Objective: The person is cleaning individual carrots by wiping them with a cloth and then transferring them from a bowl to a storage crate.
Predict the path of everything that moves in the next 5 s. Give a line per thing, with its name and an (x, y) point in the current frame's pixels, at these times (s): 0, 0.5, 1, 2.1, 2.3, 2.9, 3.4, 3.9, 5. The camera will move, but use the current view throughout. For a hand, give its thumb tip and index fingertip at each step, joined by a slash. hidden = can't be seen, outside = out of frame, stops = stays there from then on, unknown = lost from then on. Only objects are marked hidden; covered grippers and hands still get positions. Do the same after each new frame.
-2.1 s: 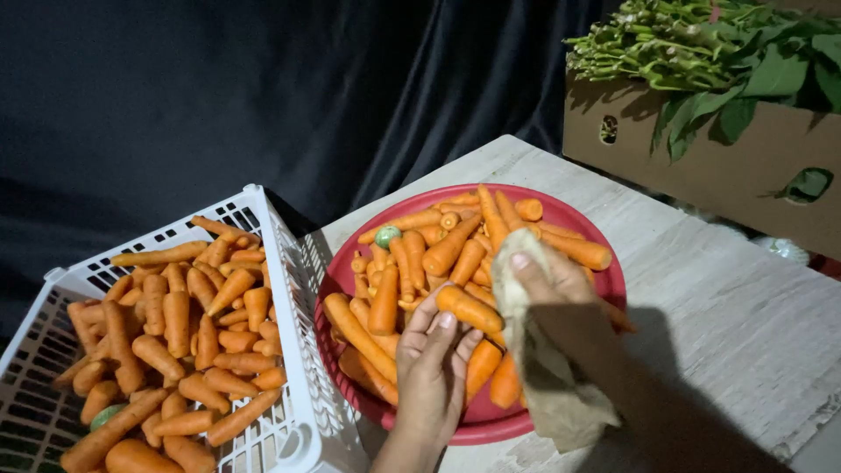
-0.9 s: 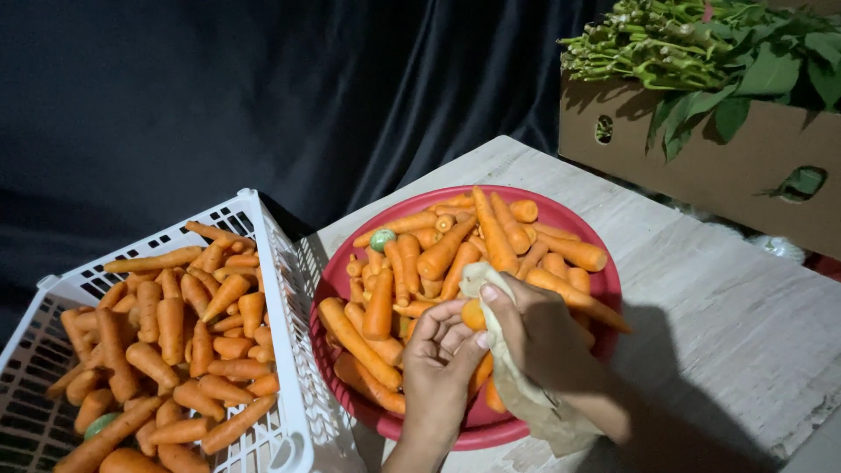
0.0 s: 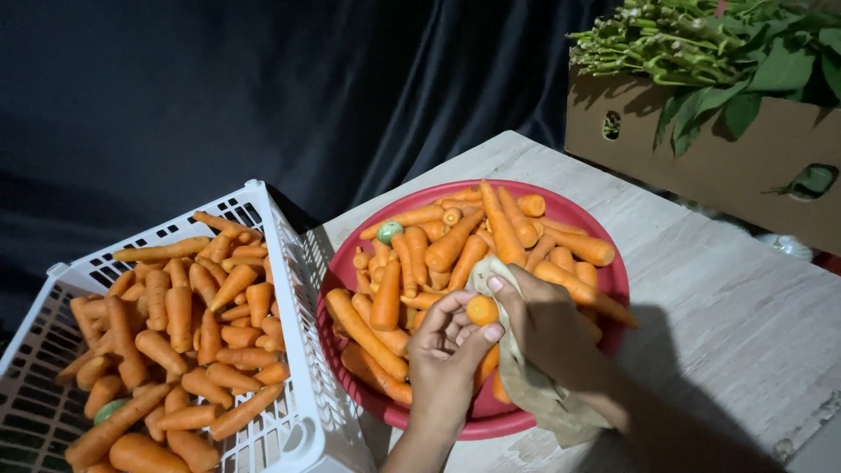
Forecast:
beige wiping cloth: (532, 374) (548, 364) (533, 356) (539, 364) (541, 365) (539, 390) (540, 378) (550, 372) (541, 376)
short carrot: (482, 310) (492, 307) (483, 304) (490, 316) (474, 308) (475, 319) (475, 329) (493, 308) (480, 313)
left hand: (498, 328)/(476, 295) (476, 317)/(478, 282) (484, 317)/(479, 300) (496, 326)/(486, 301) (478, 321)/(455, 286) (480, 323)/(480, 291) (464, 309)/(475, 296) (483, 314)/(488, 298) (493, 317)/(491, 289)
right hand: (498, 283)/(501, 304) (515, 255)/(498, 276) (508, 292)/(490, 282) (497, 269)/(485, 282) (492, 275)/(477, 277) (478, 307)/(455, 287) (479, 303)/(475, 298) (511, 259)/(498, 264) (492, 281)/(491, 292)

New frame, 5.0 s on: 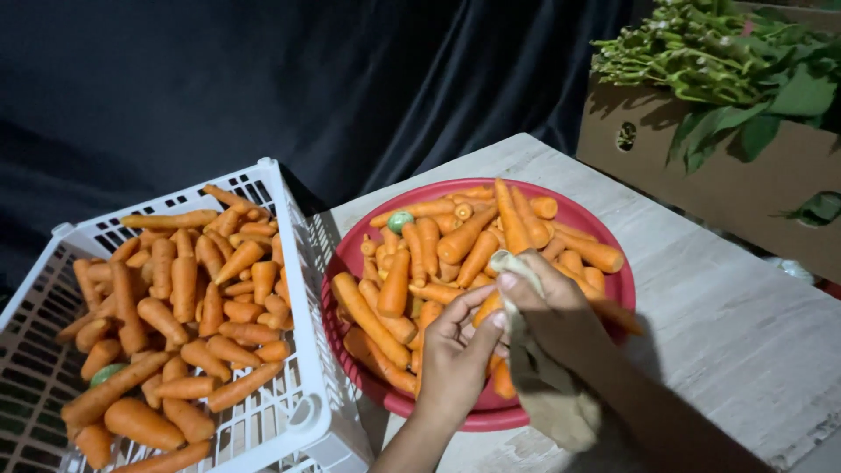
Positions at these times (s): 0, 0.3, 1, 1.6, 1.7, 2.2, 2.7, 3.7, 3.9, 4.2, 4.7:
beige wiping cloth: (545, 374) (552, 369) (542, 369) (555, 364) (555, 364) (559, 362) (551, 377) (552, 380) (552, 377) (556, 368) (542, 369)
short carrot: (489, 309) (501, 305) (492, 310) (507, 316) (505, 315) (496, 299) (506, 312) (483, 300) (486, 301) (489, 304) (483, 300)
left hand: (501, 314)/(501, 286) (504, 317)/(505, 289) (500, 315)/(501, 289) (516, 330)/(515, 299) (515, 330)/(511, 298) (486, 306)/(491, 288) (508, 325)/(506, 294) (491, 320)/(481, 292) (494, 317)/(483, 285) (492, 318)/(478, 294) (482, 315)/(464, 295)
right hand: (503, 277)/(502, 289) (523, 259)/(511, 280) (517, 268)/(496, 271) (515, 267)/(503, 250) (516, 262)/(498, 256) (534, 254)/(501, 243) (516, 262)/(500, 286) (501, 285)/(507, 311) (503, 279)/(508, 312) (510, 260)/(507, 295) (511, 265)/(492, 284)

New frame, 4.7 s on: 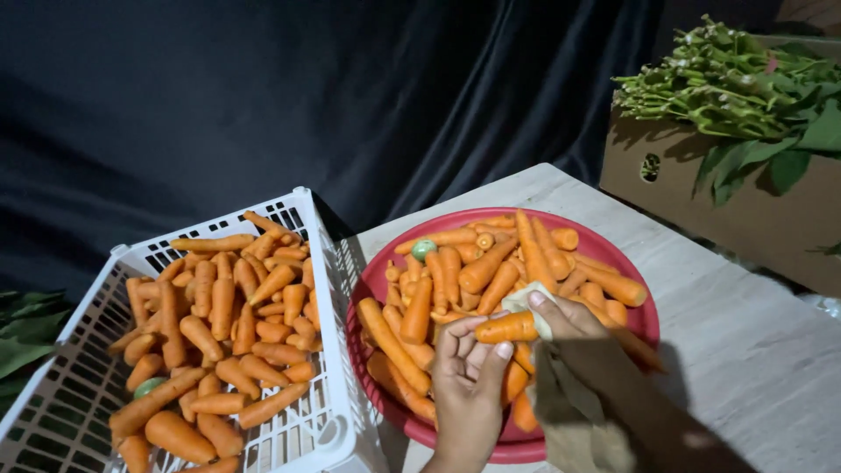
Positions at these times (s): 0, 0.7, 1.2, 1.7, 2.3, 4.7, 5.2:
short carrot: (506, 328) (493, 325) (504, 306) (413, 264) hidden hidden hidden
left hand: (504, 344)/(487, 323) (500, 341)/(481, 326) (510, 320)/(488, 302) (419, 279)/(396, 258) (385, 271)/(381, 265) (153, 378)/(178, 401) (144, 411)/(124, 391)
right hand: (534, 295)/(515, 313) (522, 316)/(525, 343) (532, 306)/(551, 340) (528, 298)/(545, 345) (520, 307)/(530, 340) unknown

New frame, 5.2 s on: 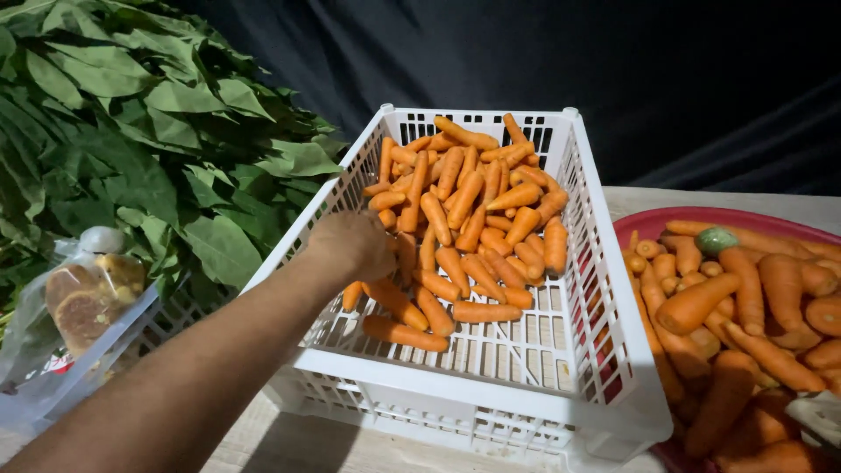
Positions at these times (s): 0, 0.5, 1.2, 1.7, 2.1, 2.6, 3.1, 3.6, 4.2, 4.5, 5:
beige wiping cloth: hidden (833, 434) outside outside outside outside outside outside outside outside outside
long carrot: (390, 244) (399, 252) (616, 258) outside outside outside outside outside outside outside outside
left hand: (379, 261)/(363, 235) (402, 268)/(376, 265) (634, 291)/(601, 299) outside outside outside outside outside outside outside outside

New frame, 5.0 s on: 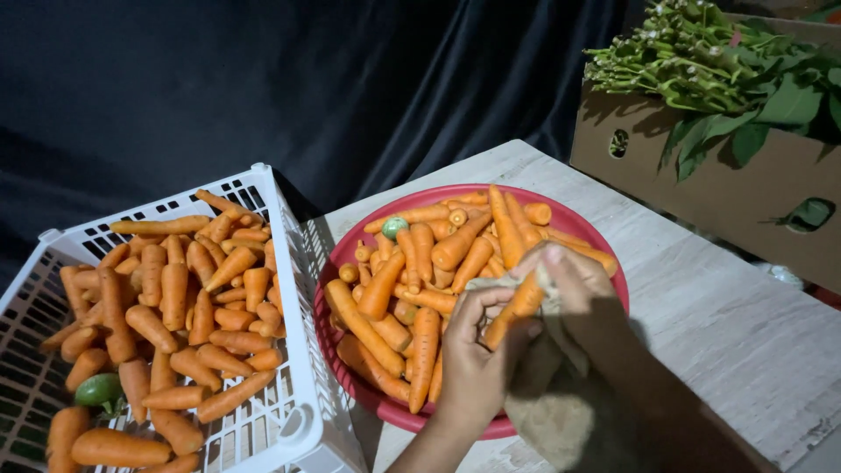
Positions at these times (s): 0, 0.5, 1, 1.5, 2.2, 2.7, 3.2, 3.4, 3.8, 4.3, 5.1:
beige wiping cloth: (555, 381) (556, 362) (558, 369) (551, 369) (547, 366) (560, 370) (553, 382) (554, 383) (558, 377) (555, 402) (555, 403)
long carrot: (514, 310) (516, 301) (524, 310) (512, 306) (516, 291) (528, 310) (523, 293) (527, 298) (538, 301) (520, 293) (527, 286)
left hand: (534, 322)/(520, 297) (520, 309)/(517, 293) (527, 318)/(524, 298) (516, 308)/(520, 296) (494, 300)/(509, 287) (518, 328)/(528, 298) (533, 323)/(517, 290) (540, 332)/(524, 295) (539, 333)/(529, 299) (530, 327)/(514, 289) (537, 336)/(521, 275)
right hand: (548, 250)/(519, 280) (572, 227)/(519, 255) (551, 237)/(522, 255) (547, 248)/(526, 274) (548, 256)/(508, 254) (562, 233)/(543, 273) (550, 259)/(513, 247) (560, 260)/(546, 292) (562, 232)/(541, 269) (544, 264)/(539, 294) (547, 257)/(535, 275)

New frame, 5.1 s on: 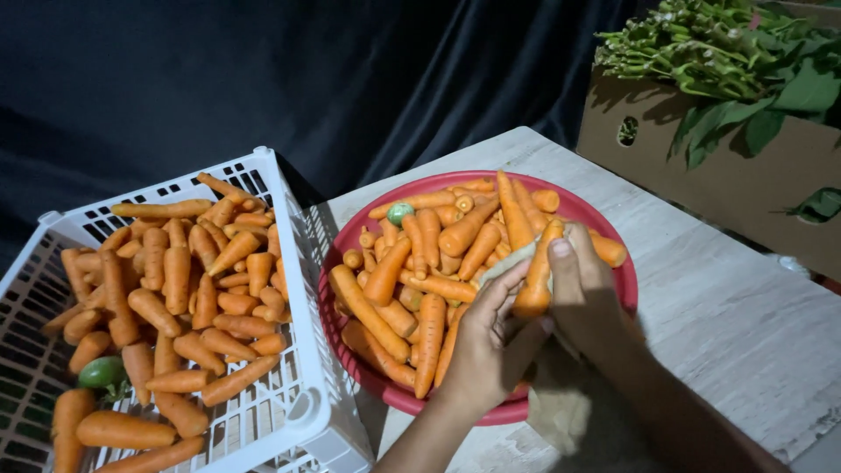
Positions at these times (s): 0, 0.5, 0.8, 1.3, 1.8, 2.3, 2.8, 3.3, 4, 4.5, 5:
beige wiping cloth: (565, 388) (565, 379) (567, 378) (565, 372) (564, 379) (570, 372) (566, 378) (570, 368) (569, 385) (568, 384) (559, 369)
long carrot: (539, 271) (535, 257) (547, 266) (551, 292) (539, 281) (558, 289) (535, 268) (554, 277) (542, 279) (529, 270) (531, 269)
left hand: (549, 320)/(533, 259) (548, 311)/(526, 258) (547, 321)/(535, 264) (527, 307)/(546, 265) (555, 332)/(533, 258) (555, 336)/(547, 287) (534, 316)/(526, 265) (550, 325)/(548, 271) (534, 315)/(532, 277) (530, 299)/(525, 267) (537, 311)/(533, 273)
right hand: (560, 242)/(547, 260) (559, 247)/(524, 237) (565, 242)/(559, 267) (587, 215)/(550, 254) (558, 242)/(536, 245) (582, 213)/(558, 247) (541, 253)/(542, 262) (591, 213)/(566, 260) (568, 231)/(552, 272) (545, 252)/(530, 254) (528, 262)/(531, 259)

